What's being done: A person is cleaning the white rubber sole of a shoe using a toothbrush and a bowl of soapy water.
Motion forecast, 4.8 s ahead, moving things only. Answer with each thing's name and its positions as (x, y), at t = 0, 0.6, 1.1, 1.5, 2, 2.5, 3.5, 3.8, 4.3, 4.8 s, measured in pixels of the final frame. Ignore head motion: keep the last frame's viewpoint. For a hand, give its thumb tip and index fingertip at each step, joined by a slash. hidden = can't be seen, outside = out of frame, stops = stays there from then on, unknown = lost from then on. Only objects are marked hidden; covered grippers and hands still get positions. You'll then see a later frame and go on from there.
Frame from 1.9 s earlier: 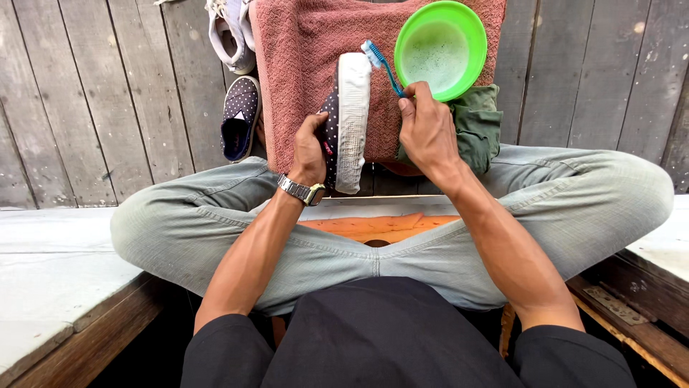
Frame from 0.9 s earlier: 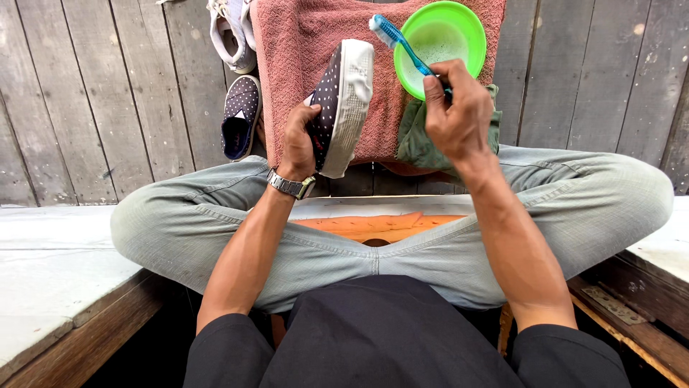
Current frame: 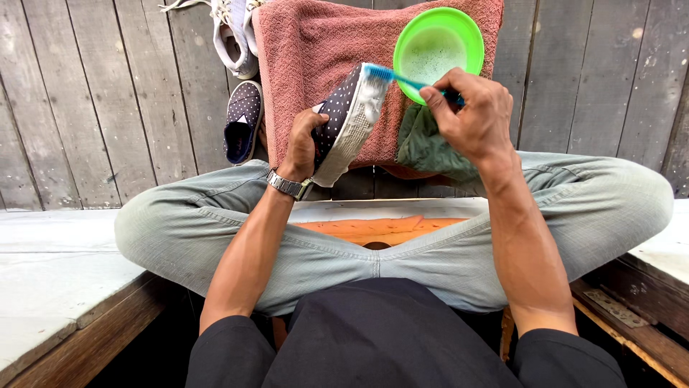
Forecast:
navy polka-dot shoe with white sole: (347, 123) (345, 120) (342, 122) (341, 119) (341, 115) (342, 109) (339, 111) (340, 111) (346, 100) (345, 101)
blue toothbrush: (410, 83) (408, 87) (394, 98) (389, 91) (386, 93) (394, 79) (387, 100) (389, 97) (388, 106) (384, 115)
left hand: (321, 116)/(323, 121) (318, 112)/(322, 114) (323, 107)/(330, 114) (322, 103)/(328, 110) (323, 101)/(331, 106) (321, 94)/(328, 99) (324, 96)/(333, 100) (334, 96)/(338, 98) (333, 86)/(339, 90) (333, 88)/(337, 94)
right hand: (421, 88)/(438, 95) (420, 92)/(437, 99) (405, 101)/(419, 106) (399, 97)/(413, 105) (396, 99)/(408, 107) (407, 88)/(415, 96) (397, 106)/(411, 109) (401, 103)/(415, 105) (399, 111)/(412, 112) (397, 120)/(407, 121)

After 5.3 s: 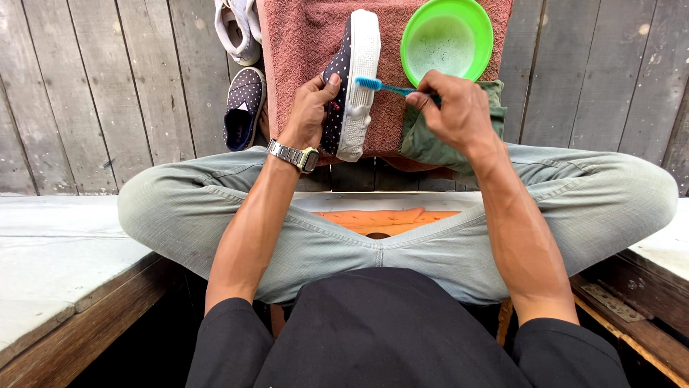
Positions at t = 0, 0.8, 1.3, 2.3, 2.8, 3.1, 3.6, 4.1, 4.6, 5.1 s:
blue toothbrush: (396, 89) (387, 117) (393, 97) (396, 126) (388, 126) (390, 119) (389, 127) (396, 100) (384, 122) (400, 89)
right hand: (409, 95)/(422, 97) (400, 121)/(411, 120) (407, 114)/(413, 114) (413, 120)/(416, 115) (408, 124)/(413, 121) (415, 116)/(415, 121) (410, 127)/(412, 125) (417, 103)/(418, 101) (403, 125)/(406, 122) (418, 96)/(427, 98)

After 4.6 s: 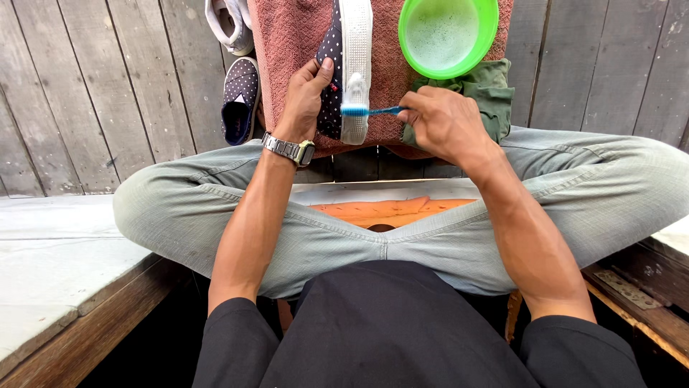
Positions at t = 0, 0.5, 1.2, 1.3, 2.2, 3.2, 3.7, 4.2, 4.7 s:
blue toothbrush: (383, 111) (398, 75) (391, 88) (386, 97) (384, 91) (384, 95) (390, 82) (394, 79) (382, 100)
left hand: (332, 61)/(339, 64) (335, 66)/(344, 65) (333, 72)/(339, 75) (334, 71)/(339, 77) (334, 65)/(336, 75) (337, 66)/(339, 75) (333, 65)/(332, 76) (329, 65)/(325, 73) (330, 63)/(326, 81)
right hand: (403, 113)/(406, 110) (418, 82)/(427, 84) (410, 94)/(412, 93) (407, 100)/(410, 97) (396, 98)/(401, 95) (396, 97)/(404, 102) (405, 91)/(411, 86) (413, 85)/(421, 86) (401, 106)/(410, 103)

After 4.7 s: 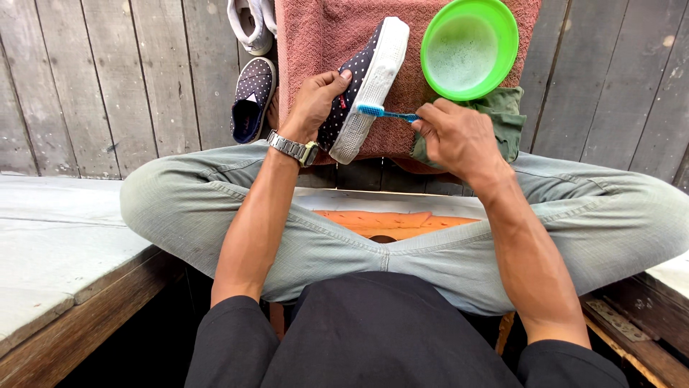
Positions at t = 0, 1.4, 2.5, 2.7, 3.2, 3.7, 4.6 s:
navy polka-dot shoe with white sole: (364, 91) (354, 104) (363, 97) (367, 94) (370, 96) (368, 94) (367, 86)
blue toothbrush: (398, 115) (412, 93) (429, 85) (433, 81) (449, 78) (448, 72) (433, 81)
left hand: (351, 74)/(345, 91) (349, 80)/(348, 99) (350, 75)/(355, 86) (355, 73)/(360, 86) (354, 80)/(359, 91) (353, 78)/(356, 89) (351, 67)/(356, 79)
right hand: (417, 122)/(425, 121) (426, 105)/(429, 106) (443, 97)/(446, 97) (448, 93)/(451, 95) (462, 93)/(463, 100) (461, 87)/(466, 86) (451, 92)/(454, 91)

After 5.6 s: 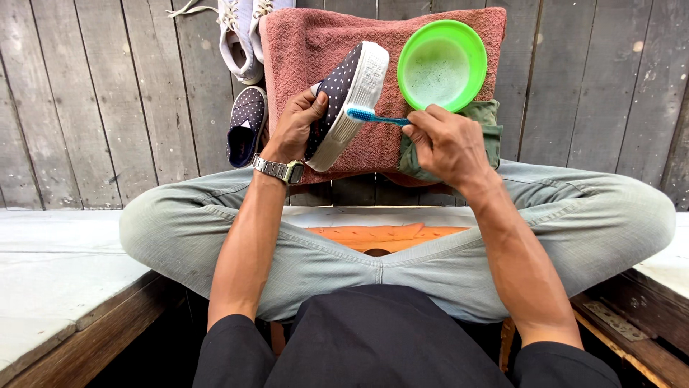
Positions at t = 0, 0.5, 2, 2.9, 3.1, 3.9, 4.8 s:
blue toothbrush: (389, 120) (396, 112) (385, 122) (376, 135) (377, 133) (440, 90) (392, 118)
left hand: (326, 89)/(335, 97) (328, 88)/(334, 100) (331, 89)/(337, 108) (326, 92)/(336, 103) (325, 92)/(333, 105) (338, 81)/(343, 95) (330, 93)/(333, 108)
right hand: (404, 125)/(409, 125) (412, 118)/(414, 122) (396, 125)/(401, 129) (391, 139)/(395, 139) (394, 139)/(398, 139) (449, 99)/(465, 104) (407, 120)/(414, 116)

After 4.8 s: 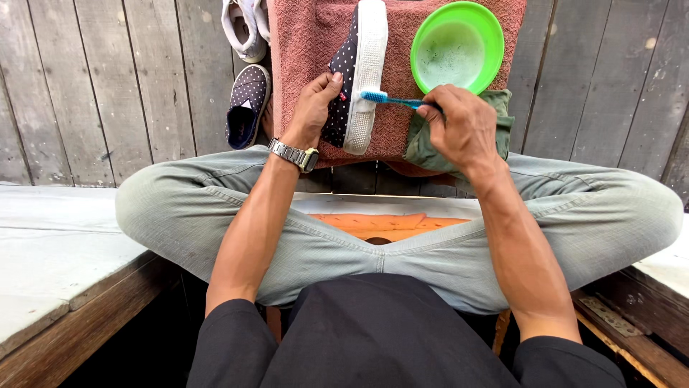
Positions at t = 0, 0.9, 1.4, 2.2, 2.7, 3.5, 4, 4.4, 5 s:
navy polka-dot shoe with white sole: (356, 78) (357, 78) (357, 77) (356, 78) (357, 79) (358, 75) (360, 81) (353, 94) (352, 91)
blue toothbrush: (403, 102) (399, 110) (397, 126) (391, 135) (397, 121) (393, 140) (415, 83) (405, 88) (393, 112)
left hand: (338, 74)/(340, 90) (341, 76)/(337, 94) (341, 76)/(342, 92) (341, 77)/(344, 90) (342, 77)/(344, 88) (334, 88)/(336, 110) (334, 91)/(335, 111) (325, 72)/(326, 98) (326, 67)/(332, 85)
right hand: (417, 106)/(425, 102) (422, 116)/(422, 115) (418, 128)/(422, 126) (405, 133)/(417, 137) (412, 121)/(423, 125) (403, 134)/(416, 142) (428, 96)/(430, 113) (418, 108)/(417, 125) (410, 127)/(411, 138)

